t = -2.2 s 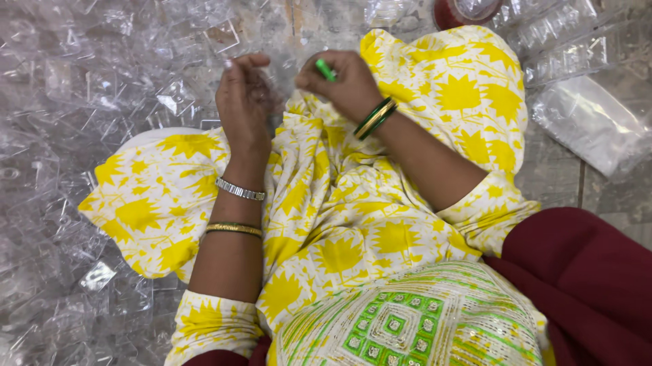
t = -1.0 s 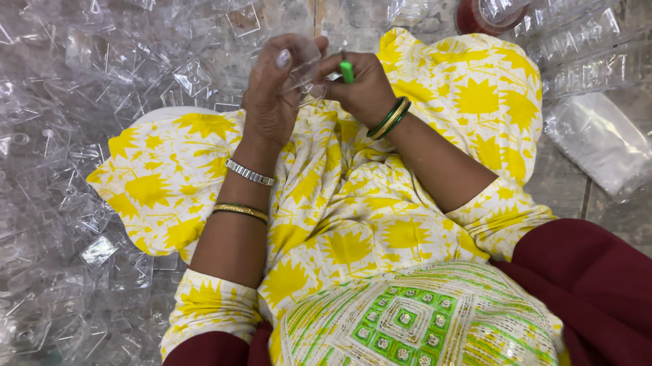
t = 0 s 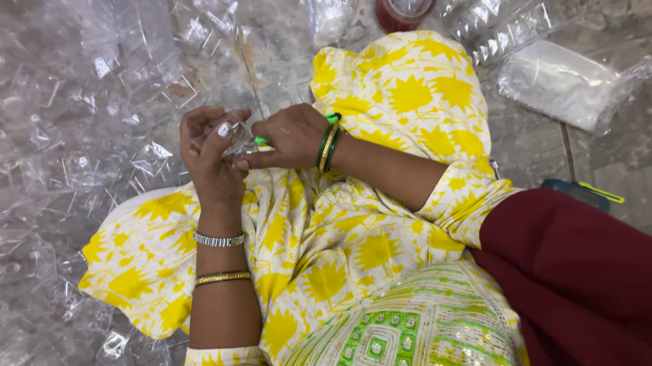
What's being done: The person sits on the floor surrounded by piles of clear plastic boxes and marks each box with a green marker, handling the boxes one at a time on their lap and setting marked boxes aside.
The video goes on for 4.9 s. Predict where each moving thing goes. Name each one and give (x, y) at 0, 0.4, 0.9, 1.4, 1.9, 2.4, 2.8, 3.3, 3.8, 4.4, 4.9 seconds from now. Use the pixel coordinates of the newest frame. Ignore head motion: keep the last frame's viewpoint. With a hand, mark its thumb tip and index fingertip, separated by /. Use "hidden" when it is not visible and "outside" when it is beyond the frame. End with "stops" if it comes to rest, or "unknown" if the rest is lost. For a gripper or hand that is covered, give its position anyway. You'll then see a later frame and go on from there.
green utility knife: (265, 140) (261, 140) (263, 141) (290, 118) (280, 132) (275, 133) (278, 121) (294, 82) (297, 96) (302, 86) (298, 76)
clear plastic box: (228, 140) (224, 136) (223, 133) (241, 107) (239, 130) (231, 137) (227, 133) (244, 105) (250, 116) (256, 104) (262, 109)
left hand: (224, 128)/(215, 109) (223, 124)/(211, 110) (232, 119)/(214, 106) (246, 97)/(224, 87) (224, 113)/(219, 106) (221, 116)/(212, 111) (210, 115)/(208, 112) (220, 117)/(220, 111) (227, 116)/(234, 114) (256, 126)/(252, 125) (269, 133)/(258, 132)
right hand: (245, 169)/(274, 143) (244, 167)/(272, 145) (249, 158)/(276, 145) (270, 136)/(299, 125) (261, 147)/(249, 127) (254, 156)/(247, 138) (251, 145)/(248, 118) (266, 88)/(269, 93) (270, 92)/(277, 108) (274, 82)/(280, 94) (272, 84)/(279, 91)

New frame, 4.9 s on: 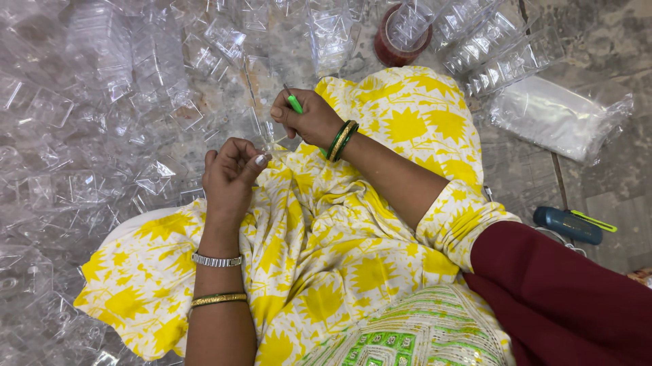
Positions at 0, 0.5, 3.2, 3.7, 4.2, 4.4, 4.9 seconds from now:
green utility knife: (296, 105) (325, 73) (304, 100) (298, 116) (336, 52) (350, 29) (339, 56)
clear plastic box: (261, 134) (291, 109) (277, 118) (257, 132) (344, 43) (337, 13) hidden
left hand: (267, 157)/(256, 156) (285, 127)/(272, 126) (293, 152)/(277, 150) (255, 166)/(239, 136) (238, 149)/(232, 134) (236, 152)/(233, 139) (260, 165)/(244, 140)
right hand: (271, 112)/(278, 117) (301, 79)/(310, 81) (279, 112)/(286, 107) (266, 123)/(268, 97) (349, 15)/(382, 19) (318, 30)/outside (298, 60)/(330, 21)

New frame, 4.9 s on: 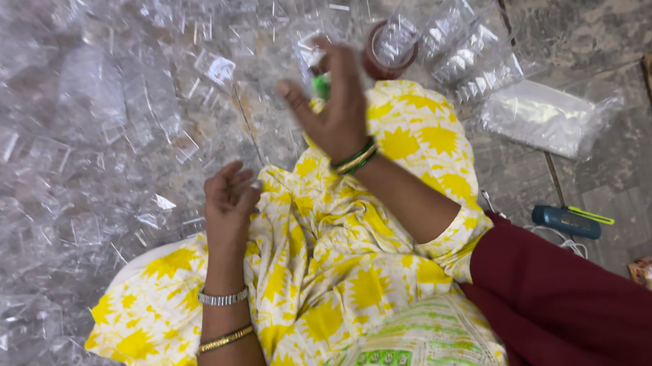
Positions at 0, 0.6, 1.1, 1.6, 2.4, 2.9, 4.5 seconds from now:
green utility knife: (322, 85) (192, 142) (178, 144) (181, 145) (201, 148) (187, 147) (117, 212)
stack of clear plastic boxes: (314, 59) (324, 64) (293, 70) (260, 146) (267, 173) (261, 174) (536, 132)
left hand: (255, 190)/(238, 167) (210, 177)/(222, 178) (206, 174)/(215, 173) (221, 160)/(223, 158) (244, 160)/(234, 165) (251, 174)/(226, 160) (128, 204)/(141, 186)
right hand: (284, 93)/(311, 54) (295, 76)/(359, 45) (274, 84)/(294, 46) (281, 158)/(265, 116) (284, 184)/(262, 150) (270, 193)/(250, 143) (587, 96)/(600, 88)

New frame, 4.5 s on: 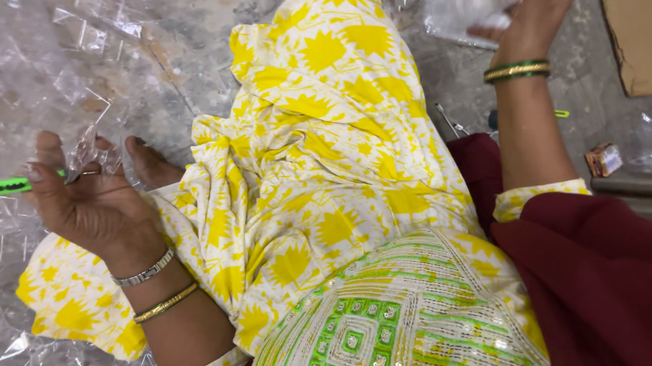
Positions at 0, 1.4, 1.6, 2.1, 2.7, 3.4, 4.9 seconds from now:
green utility knife: (20, 184) hidden hidden (139, 116) (179, 48) (191, 9) (176, 81)
stack of clear plastic boxes: (477, 12) outside stops
clear plastic box: (94, 153) hidden hidden (191, 142) (188, 91) (205, 53) hidden
right hand: outside (408, 43)/(430, 32) (346, 50)/(350, 44) (179, 128)/(173, 130) (177, 64)/(187, 70) (177, 30)/(182, 21) (169, 99)/(157, 85)

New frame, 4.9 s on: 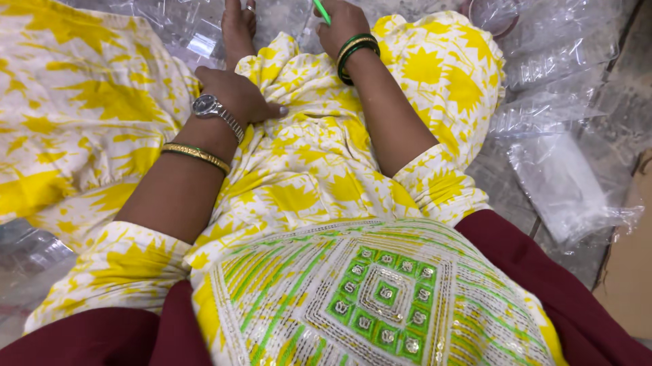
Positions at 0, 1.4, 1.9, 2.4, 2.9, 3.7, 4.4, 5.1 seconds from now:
green utility knife: (322, 10) hidden outside (371, 14) (346, 57) (369, 33) (336, 32) (430, 9)
clear plastic box: hidden hidden hidden hidden (309, 70) (313, 43) (295, 48) (396, 25)
left hand: (286, 114)/(251, 87) (107, 25)/outside (78, 58)/(72, 31) (191, 99)/(98, 60) (218, 4)/(207, 24) (311, 51)/(312, 22) (296, 55)/(298, 22) (249, 4)/(263, 1)
right hand: (305, 15)/(308, 0) (305, 23)/(319, 17) outside (346, 32)/(345, 23) (335, 87)/(341, 52) (334, 76)/(324, 34) (315, 51)/(314, 50) (429, 10)/(434, 10)

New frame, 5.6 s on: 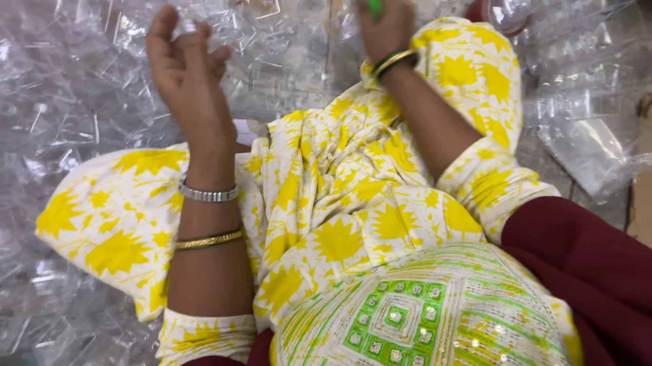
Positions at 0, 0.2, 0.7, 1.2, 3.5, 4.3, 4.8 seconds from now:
green utility knife: (297, 42) (262, 60) (276, 56) outside outside (324, 10) (331, 5)
clear plastic box: (199, 36) (160, 46) (172, 55) (190, 54) (186, 48) (229, 42) (271, 33)
left hand: (186, 30)/(160, 7) (161, 37)/(128, 20) (167, 53)/(140, 37) (190, 49)/(167, 32) (188, 45)/(166, 26) (218, 37)/(211, 24) (251, 38)/(255, 11)

